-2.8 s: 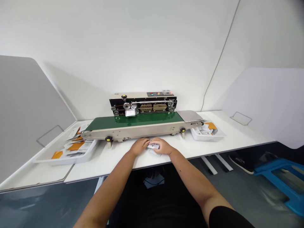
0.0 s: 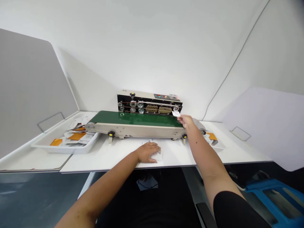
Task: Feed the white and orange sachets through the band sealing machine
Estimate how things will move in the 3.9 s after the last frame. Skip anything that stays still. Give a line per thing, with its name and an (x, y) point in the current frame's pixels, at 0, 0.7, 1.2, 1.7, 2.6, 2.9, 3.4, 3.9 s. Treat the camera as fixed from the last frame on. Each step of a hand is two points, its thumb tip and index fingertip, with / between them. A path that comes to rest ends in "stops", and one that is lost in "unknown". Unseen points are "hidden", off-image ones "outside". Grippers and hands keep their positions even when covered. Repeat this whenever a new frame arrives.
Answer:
white sachet: (176, 114) (176, 113) (134, 109) stops
white sachet: (157, 156) (157, 156) (151, 140) (157, 141) (176, 113) (170, 114) stops
white sachet: hidden hidden hidden hidden (150, 143) (152, 142) (153, 142) (181, 119)
left hand: (157, 164)/(162, 151) (157, 158)/(160, 153) (148, 136)/(149, 140) (152, 139)/(150, 139) (150, 146)/(150, 143) (150, 141)/(150, 143) (152, 139)/(150, 140) (153, 143)/(153, 141)
right hand: (178, 116)/(180, 115) (179, 114)/(180, 113) (157, 145)/(156, 140) (156, 147)/(154, 144) (181, 116)/(181, 115) (164, 140)/(163, 136) (157, 146)/(155, 146) (184, 123)/(183, 121)

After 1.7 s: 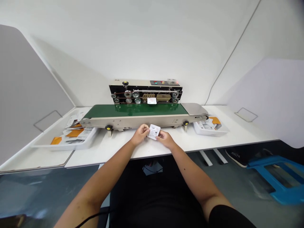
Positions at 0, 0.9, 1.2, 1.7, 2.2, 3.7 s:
white sachet: (154, 132) (172, 100) (161, 101) stops
white sachet: hidden (149, 134) (151, 133) (152, 132) (180, 106) (152, 104)
left hand: (150, 130)/(148, 130) (150, 136)/(150, 133) (149, 131)/(149, 133) (150, 129)/(149, 131) (152, 134)/(151, 131) (94, 105)/(96, 109)
right hand: (155, 137)/(154, 134) (180, 102)/(180, 101) (163, 129)/(162, 125) (157, 135)/(155, 136) (183, 110)/(183, 108) (174, 131)/(174, 130)

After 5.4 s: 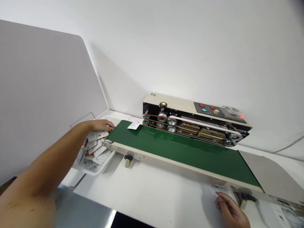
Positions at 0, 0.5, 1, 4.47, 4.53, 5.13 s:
right hand: (219, 198)/(217, 195) (220, 199)/(218, 196) (220, 198)/(218, 196) outside outside outside

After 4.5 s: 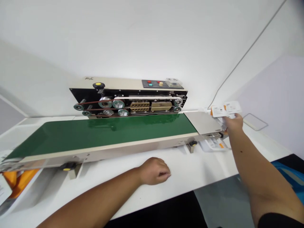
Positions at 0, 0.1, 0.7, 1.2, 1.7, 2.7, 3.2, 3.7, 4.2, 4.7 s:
bunch of white and orange sachets: (225, 113) (227, 114) (232, 113) (249, 99) (194, 140) (153, 180) stops
orange sachet: hidden hidden hidden hidden hidden (176, 168) (172, 169) (177, 171) (207, 114) (178, 114)
left hand: (169, 175)/(168, 179) (169, 175)/(168, 179) (169, 176)/(166, 181) (169, 178)/(164, 182) (163, 191)/(172, 188) (152, 205)/(151, 173) (150, 195)/(150, 168) (156, 177)/(160, 166) (149, 178)/(154, 174) (150, 183)/(154, 176)
right hand: (221, 116)/(231, 113) (224, 115)/(233, 112) (230, 115)/(238, 113) (250, 99)/(254, 93) (197, 144)/(195, 129) (150, 163)/(148, 156) (172, 171)/(172, 154) (179, 167)/(175, 155) (211, 115)/(210, 111) (185, 114)/(186, 108)

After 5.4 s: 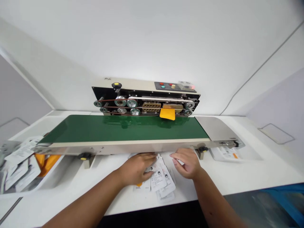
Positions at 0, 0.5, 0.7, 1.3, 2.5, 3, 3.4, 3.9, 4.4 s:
white sachet: hidden hidden hidden (162, 162) (192, 137) (191, 114) (178, 114) stops
left hand: (152, 172)/(159, 160) (152, 167)/(158, 162) (153, 166)/(160, 163) (154, 166)/(161, 160) (155, 172)/(155, 165) (155, 172)/(156, 170) (156, 173)/(153, 153) (152, 163)/(154, 155) (151, 169)/(154, 160)
right hand: (174, 161)/(169, 159) (170, 166)/(166, 165) (168, 167)/(163, 162) (169, 163)/(164, 162) (201, 135)/(199, 132) (196, 116)/(198, 116) (198, 126)/(198, 121) (157, 192)/(151, 171) (158, 184)/(154, 170)

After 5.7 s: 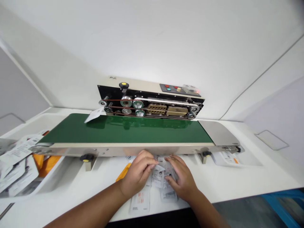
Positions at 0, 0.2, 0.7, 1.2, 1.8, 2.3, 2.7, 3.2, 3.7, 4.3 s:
white sachet: (160, 168) (160, 171) (165, 161) (212, 124) (193, 117) (178, 117) stops
white sachet: hidden hidden hidden (155, 183) (155, 183) (155, 183) (167, 173) (167, 167) (166, 164) (165, 160)
left hand: (152, 165)/(158, 165) (153, 166)/(155, 168) (154, 165)/(150, 169) (158, 167)/(154, 170) (158, 170)/(155, 173) (161, 196)/(168, 175) (161, 171)/(164, 169) (158, 171)/(163, 171) (159, 165)/(161, 164) (157, 162)/(157, 162)
right hand: (166, 177)/(165, 159) (163, 172)/(158, 167) (174, 164)/(173, 169) (216, 131)/(218, 125) (195, 120)/(197, 117) (175, 169)/(171, 159) (168, 178)/(166, 163) (169, 165)/(167, 162) (174, 161)/(174, 159) (175, 161)/(173, 156)

